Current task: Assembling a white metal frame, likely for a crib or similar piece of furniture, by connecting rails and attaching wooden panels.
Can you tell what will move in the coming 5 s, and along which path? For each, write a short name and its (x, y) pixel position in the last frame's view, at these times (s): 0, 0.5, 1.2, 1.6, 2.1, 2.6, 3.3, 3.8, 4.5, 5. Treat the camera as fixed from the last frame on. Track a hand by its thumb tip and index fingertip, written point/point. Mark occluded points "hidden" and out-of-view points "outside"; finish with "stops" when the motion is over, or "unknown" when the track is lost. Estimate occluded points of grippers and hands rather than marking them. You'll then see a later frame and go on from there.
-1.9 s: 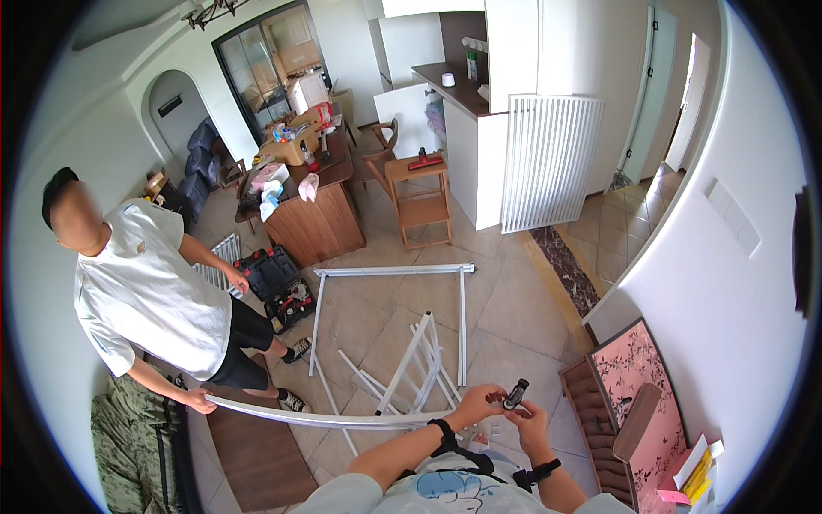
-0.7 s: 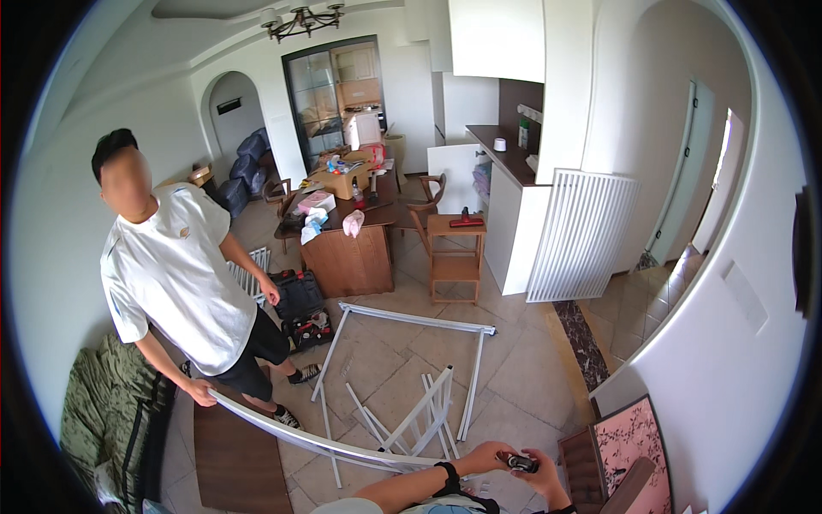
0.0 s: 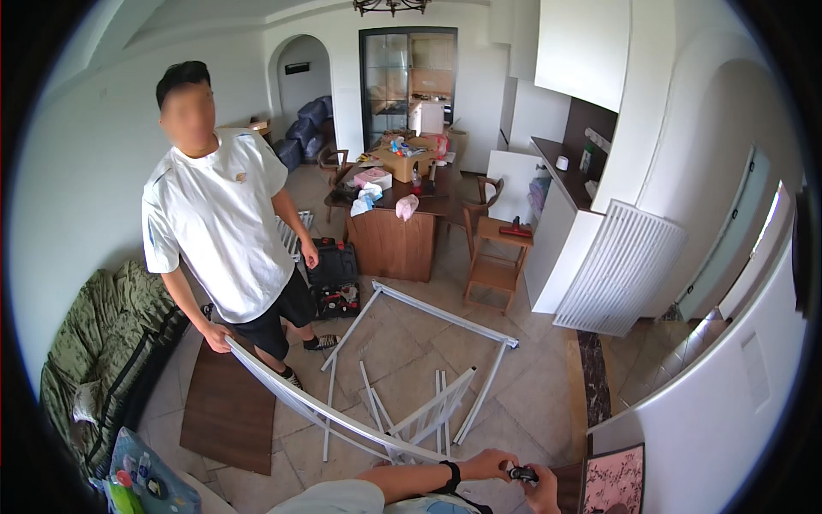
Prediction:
black caster wheel: (520, 473) (515, 478) (514, 475) (515, 474) (516, 473) (517, 470) (518, 469) (520, 470) (522, 466) (538, 464)
white metal crib frame: (349, 425) (349, 425) (349, 425) (349, 425) (349, 425) (349, 425) (349, 425) (349, 425) (349, 425) (378, 436)
left hand: (508, 480)/(514, 467) (500, 490)/(515, 476) (501, 485)/(510, 470) (503, 484)/(510, 470) (504, 485)/(513, 470) (507, 481)/(513, 466) (507, 480)/(518, 462) (506, 480)/(516, 465) (507, 462)/(516, 454) (486, 464)/(472, 460)
right hand: (527, 477)/(528, 468) (517, 488)/(520, 473) (523, 482)/(520, 468) (520, 482)/(520, 468) (522, 481)/(521, 468) (523, 478)/(522, 465) (526, 476)/(524, 464) (527, 477)/(524, 463) (520, 473)/(531, 467) (539, 463)/(529, 463)

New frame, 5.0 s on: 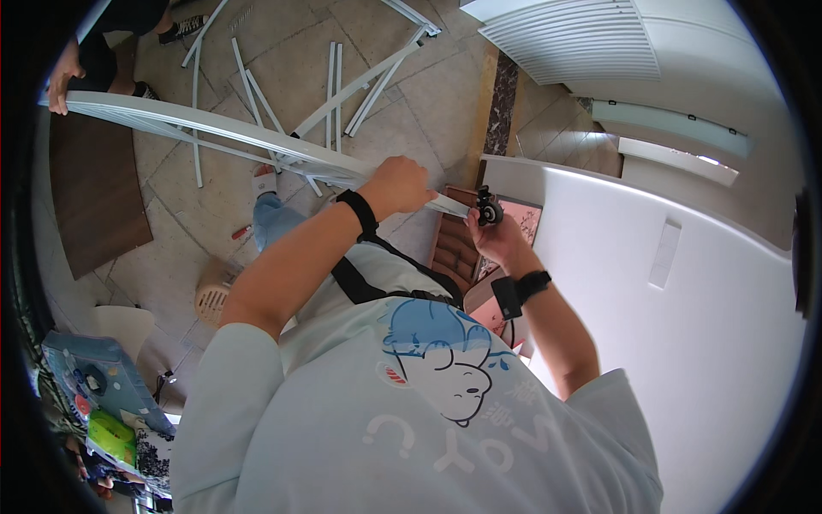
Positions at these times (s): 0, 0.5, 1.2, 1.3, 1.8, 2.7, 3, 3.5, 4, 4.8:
black caster wheel: (488, 208) (494, 207) (488, 216) (486, 217) (495, 211) (494, 233) (493, 219) (492, 204) (489, 214) (489, 212)
white metal crib frame: (270, 145) (263, 135) stops
right hand: (487, 207)/(478, 204) (476, 216)/(486, 214) (482, 212)/(500, 188) (479, 220)/(491, 209) (499, 219)/(499, 214) (485, 221)/(487, 220) (490, 222)/(483, 232) (482, 214)/(492, 191) (489, 218)/(495, 192) (495, 221)/(501, 192)

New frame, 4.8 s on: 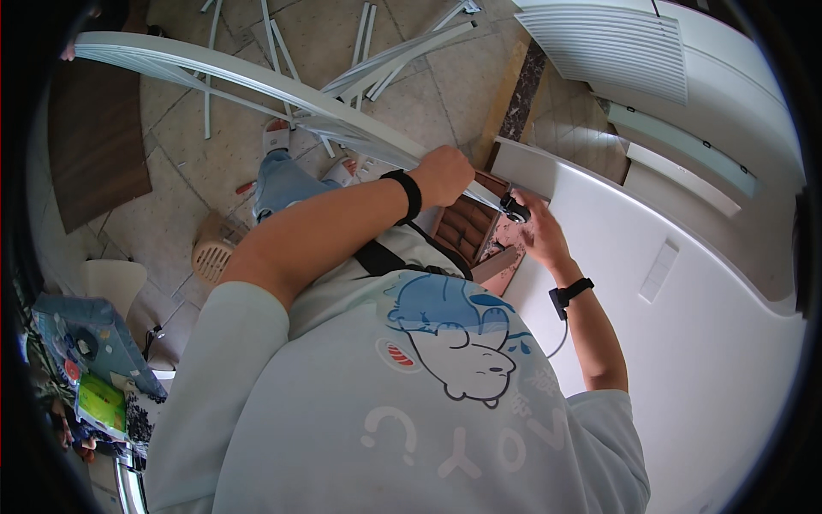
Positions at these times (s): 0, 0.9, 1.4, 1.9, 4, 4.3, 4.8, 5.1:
white metal crib frame: (303, 100) (305, 101) (302, 99) (306, 100) (254, 84) (277, 95) (297, 107) (289, 106)
left hand: (456, 193)/(451, 181) (454, 194)/(450, 182) (453, 196)/(449, 183) (453, 195)/(450, 182) (449, 188)/(448, 179) (425, 125)/(406, 102) (333, 73)/(324, 67) (232, 136)/(231, 128)
right hand: (520, 218)/(530, 192) (518, 226)/(524, 190) (505, 217)/(519, 211) (502, 206)/(514, 215) (500, 196)/(507, 195) (502, 188)/(504, 190) (490, 189)/(502, 187) (484, 187)/(487, 184)

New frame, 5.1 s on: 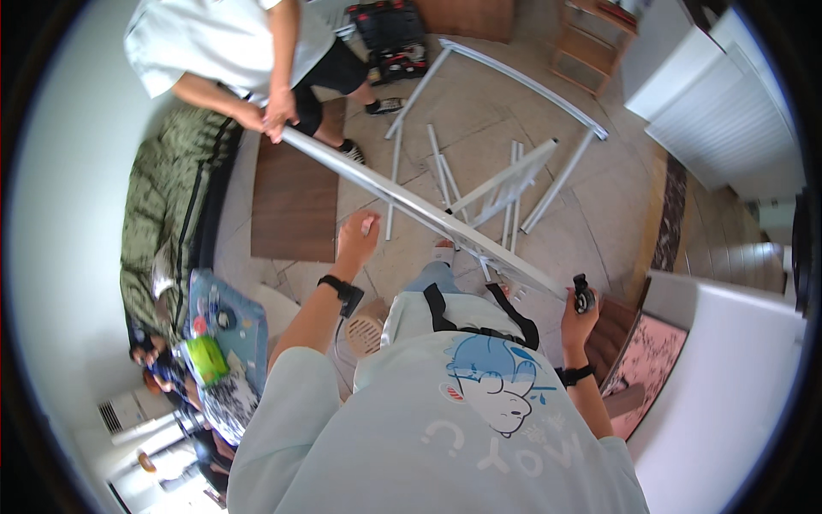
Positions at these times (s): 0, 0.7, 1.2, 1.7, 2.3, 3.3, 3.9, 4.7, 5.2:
white metal crib frame: (426, 216) (407, 177) stops
left hand: (375, 220)/(375, 216) (406, 447)/(412, 451) (398, 450)/(406, 454) (400, 443)/(409, 447) outside (122, 431)/(102, 407) (163, 475)/(148, 459) (177, 394)/(172, 375) (329, 466)/(326, 466)
right hand: (572, 291)/(577, 289) (551, 307)/(553, 298) (444, 291)/(447, 280) (389, 295)/(390, 288) (438, 296)/(433, 289) (73, 353)/(64, 251) (249, 478)/(253, 460) (268, 460)/(276, 460) (313, 418)/(322, 424)

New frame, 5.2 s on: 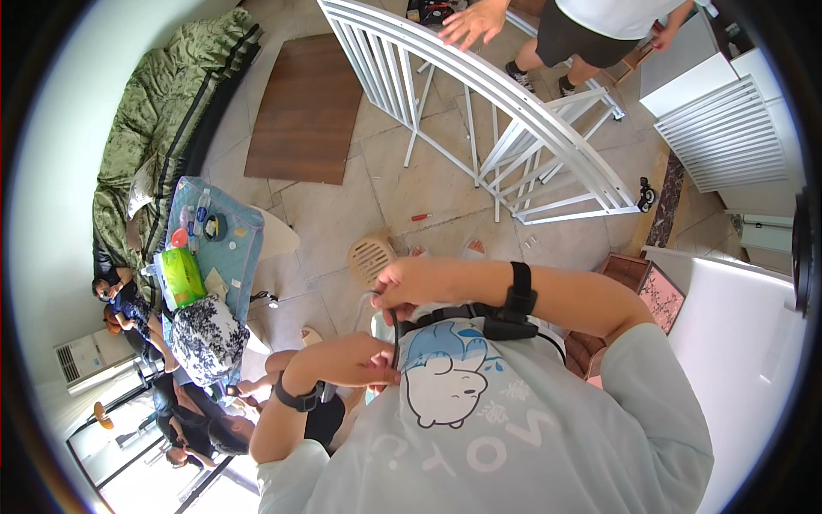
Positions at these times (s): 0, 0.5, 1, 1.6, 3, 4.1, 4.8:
left hand: (393, 380)/(384, 382) (310, 346)/(312, 355) (170, 180)/(186, 191) (435, 140)/(420, 155) (360, 168)/(374, 169) (340, 165)/(351, 160) (314, 78)/(316, 75)
right hand: (375, 303)/(385, 315) (539, 241)/(527, 231) (702, 182)/(693, 168) (544, 90)/(536, 84) (416, 224)/(420, 222) (431, 253)/(434, 253) (477, 236)/(474, 239)

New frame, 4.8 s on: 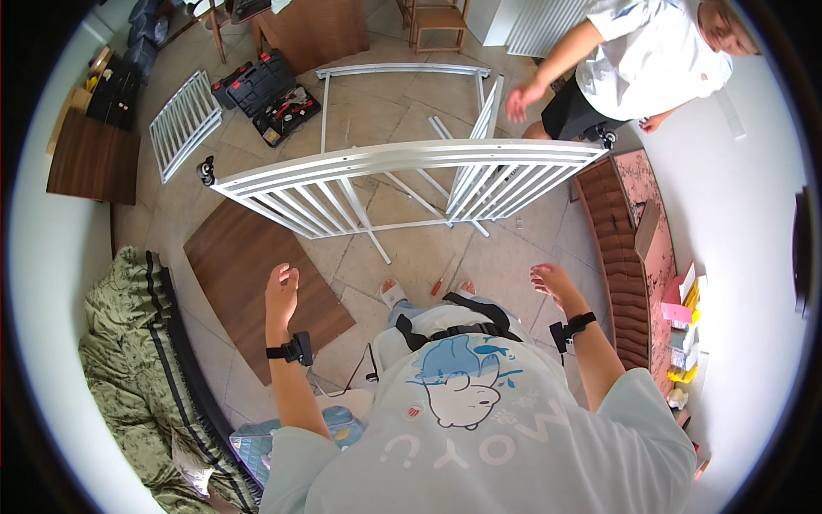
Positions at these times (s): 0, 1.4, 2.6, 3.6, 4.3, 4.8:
left hand: (294, 271)/(288, 266) (298, 239)/(298, 236) (364, 329)/(338, 320) (333, 350)/(326, 338) (304, 360)/(300, 350) (253, 303)/(258, 298)
right hand: (533, 269)/(530, 272) (523, 297)/(518, 299) (536, 285)/(533, 286) (511, 286)/(513, 284) (452, 299)/(453, 300) (382, 248)/(384, 257)

